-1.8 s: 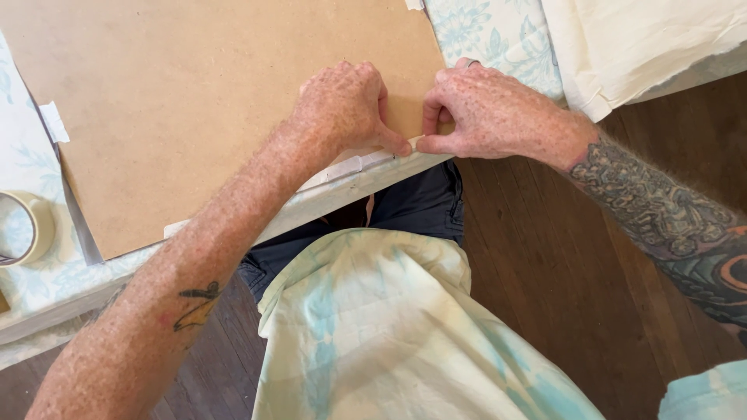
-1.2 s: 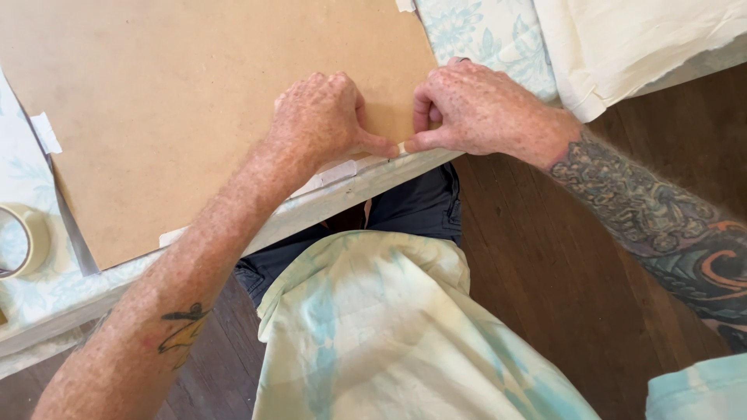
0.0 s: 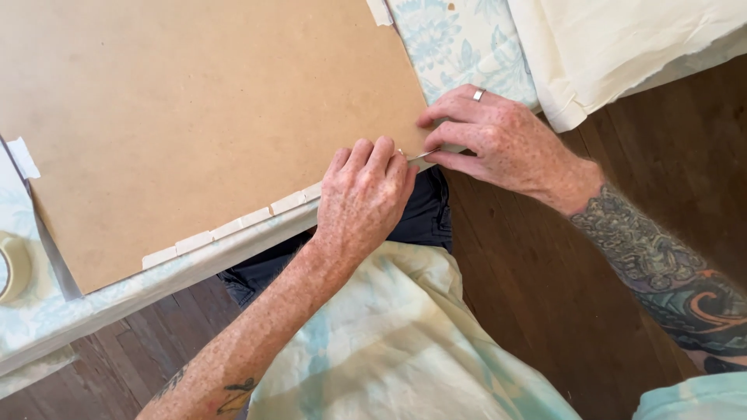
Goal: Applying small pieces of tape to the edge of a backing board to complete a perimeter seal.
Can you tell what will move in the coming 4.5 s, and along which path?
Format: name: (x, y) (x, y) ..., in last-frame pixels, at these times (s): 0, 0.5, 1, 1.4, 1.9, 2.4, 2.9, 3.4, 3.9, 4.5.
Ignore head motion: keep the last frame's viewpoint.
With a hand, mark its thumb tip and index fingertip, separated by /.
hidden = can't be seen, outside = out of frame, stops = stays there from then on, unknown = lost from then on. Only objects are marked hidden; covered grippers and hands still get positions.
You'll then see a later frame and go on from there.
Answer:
small piece of masking tape: (418, 156) (416, 150) (414, 146) (414, 145) (420, 145) (420, 143) (417, 146) (431, 145) stops
left hand: (408, 156)/(389, 180) (412, 155)/(396, 159) (405, 149)/(392, 147) (412, 145)/(384, 121) (399, 152)/(387, 141) (408, 147)/(390, 135) (376, 177)/(380, 149) (390, 204)/(390, 164) (338, 265)/(342, 253) (320, 228)/(321, 206)
right hand: (426, 154)/(433, 145) (422, 153)/(437, 146) (417, 153)/(440, 139) (421, 149)/(439, 137) (431, 148)/(442, 117) (427, 145)/(440, 119) (434, 166)/(416, 134) (443, 157)/(416, 147) (423, 180)/(399, 160) (362, 200)/(348, 196)

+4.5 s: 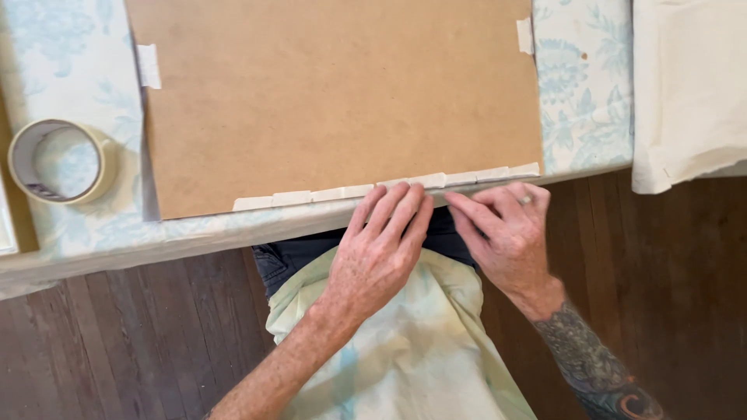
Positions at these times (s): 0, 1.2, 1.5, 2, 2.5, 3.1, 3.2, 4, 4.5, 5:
brown backing board: (336, 82) (336, 82) (336, 82) (336, 82) (336, 82) (336, 82) (336, 82) (336, 82) (340, 55) (345, 58)
left hand: (420, 220)/(430, 199) (430, 133)/(439, 101) (398, 59)/(402, 45) outside (432, 13)/outside (523, 189)/(540, 169) (521, 193)/(540, 172) (501, 185)/(540, 161) (560, 182)/(559, 174) (540, 193)/(566, 158)
right hand: (455, 204)/(447, 197) (529, 55)/(540, 7) (508, 69)/(518, 43) (504, 79)/(512, 61) (509, 61)/(516, 21) (582, 193)/(590, 176) (565, 203)/(580, 183) (541, 207)/(539, 196) (515, 202)/(504, 187) (500, 198)/(484, 194)

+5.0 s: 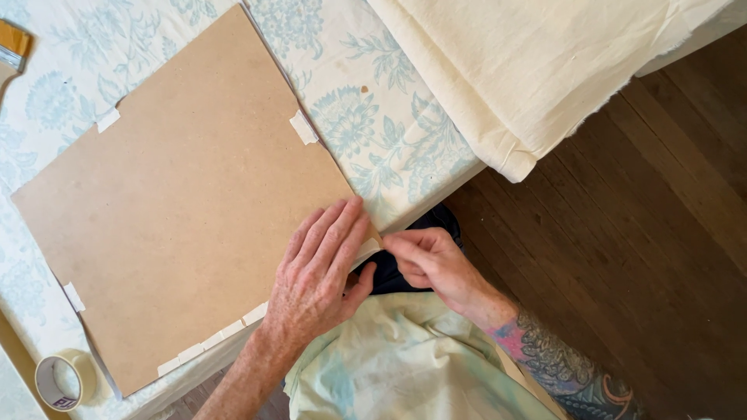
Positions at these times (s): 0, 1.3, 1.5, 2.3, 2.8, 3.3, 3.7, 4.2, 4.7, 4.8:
left hand: (373, 256)/(368, 218) (364, 253)/(366, 229) (369, 252)/(367, 228) (376, 251)/(370, 225) (380, 250)/(369, 226) (379, 248)/(369, 225) (380, 250)/(370, 225) (382, 248)/(369, 225) (383, 246)/(371, 226) (391, 247)/(376, 226)
right hand: (393, 243)/(376, 246) (393, 247)/(381, 244) (398, 246)/(383, 243) (388, 241)/(383, 251) (391, 238)/(387, 251) (400, 234)/(394, 247) (391, 240)/(387, 246) (385, 241)/(383, 248) (394, 240)/(394, 248) (402, 239)/(401, 249)

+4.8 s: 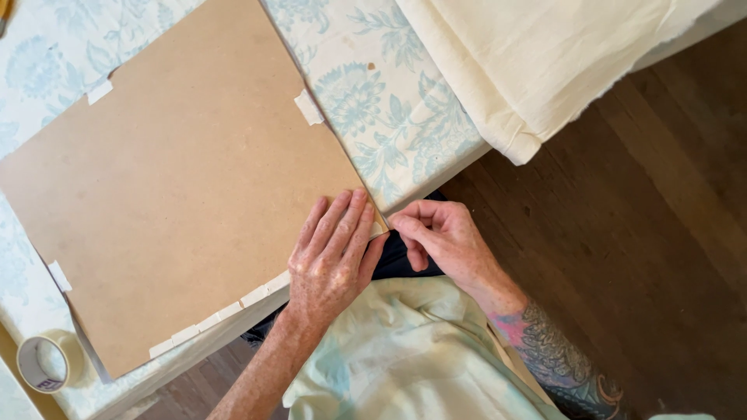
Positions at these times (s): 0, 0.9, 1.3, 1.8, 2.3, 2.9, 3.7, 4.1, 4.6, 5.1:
left hand: (387, 228)/(373, 207) (374, 196)/(388, 208) (397, 279)/(334, 231) (79, 242)/(20, 197) (111, 224)/(84, 187) (109, 222)/(111, 202) (85, 228)/(46, 185) (59, 365)/(28, 344) (80, 368)/(66, 355) (61, 369)/(40, 351)
right hand: (395, 221)/(395, 231) (504, 176)/(517, 206) (420, 198)/(423, 168) (236, 188)/(174, 133) (216, 201)/(217, 152) (209, 172)/(214, 156) (198, 197)/(155, 144) (141, 275)/(124, 256) (60, 359)/(13, 344) (63, 335)/(56, 330)

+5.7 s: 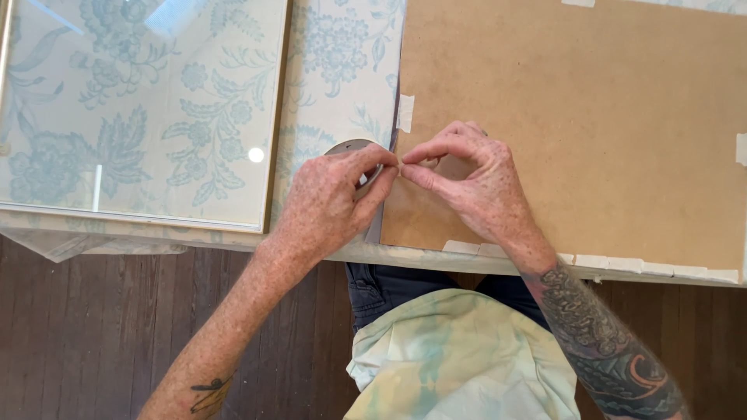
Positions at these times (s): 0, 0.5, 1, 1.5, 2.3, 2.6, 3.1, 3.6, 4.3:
roll of masking tape: (354, 169) (350, 177) (316, 159) (322, 163) stops
brown backing board: (572, 131) (572, 131) (572, 131) (572, 131) (572, 131) (567, 153) (563, 159) (561, 153) (561, 153)
small piece of masking tape: (400, 168) (400, 158) (454, 260) (431, 280) (444, 285) (450, 285) (446, 289) (453, 269) (450, 220)
left hand: (395, 171)/(397, 170) (396, 159)/(385, 172) (363, 168)/(363, 163) (428, 304)/(411, 267) (415, 274)/(407, 246) (400, 253)/(408, 226) (391, 253)/(409, 238) (395, 265)/(377, 240) (379, 251)/(376, 254)
right hand: (399, 171)/(402, 158) (402, 160)/(412, 160) (457, 273)/(459, 261) (440, 285)/(442, 286) (451, 288)/(456, 285) (458, 286)/(462, 285) (453, 296)/(455, 292) (473, 291)/(468, 272) (462, 266)/(463, 225)

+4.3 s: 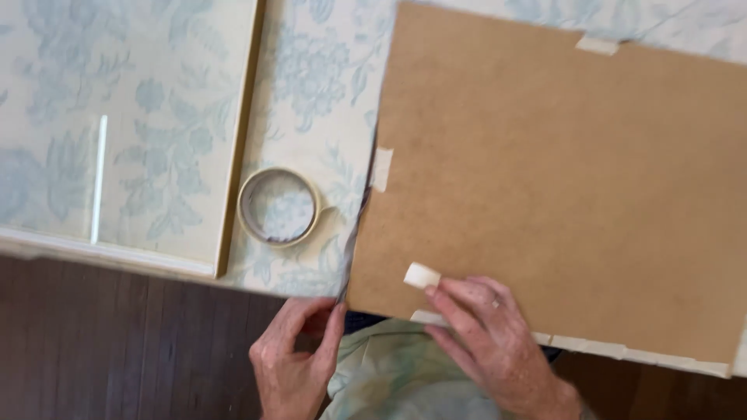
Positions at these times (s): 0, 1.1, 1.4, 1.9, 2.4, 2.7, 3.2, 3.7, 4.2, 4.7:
small piece of masking tape: (421, 276) (438, 292) (407, 274) (416, 282) (408, 291) (410, 286) (398, 348) (399, 325) (399, 312) (400, 308)
left hand: (340, 304)/(336, 308) (349, 300)/(343, 300) (356, 304)/(339, 291) (349, 302)/(346, 299) (348, 301)/(346, 299) (353, 303)/(344, 295) (381, 352)/(389, 345) (395, 332)/(396, 329) (394, 321)/(392, 315) (396, 317)/(393, 305)
right hand: (429, 325)/(432, 290) (431, 330)/(441, 314) (414, 317)/(412, 297) (418, 321)/(417, 305) (419, 314)/(410, 311) (415, 322)/(409, 309) (416, 368)/(404, 366) (418, 338)/(414, 322) (409, 320)/(407, 317) (410, 317)/(409, 309)

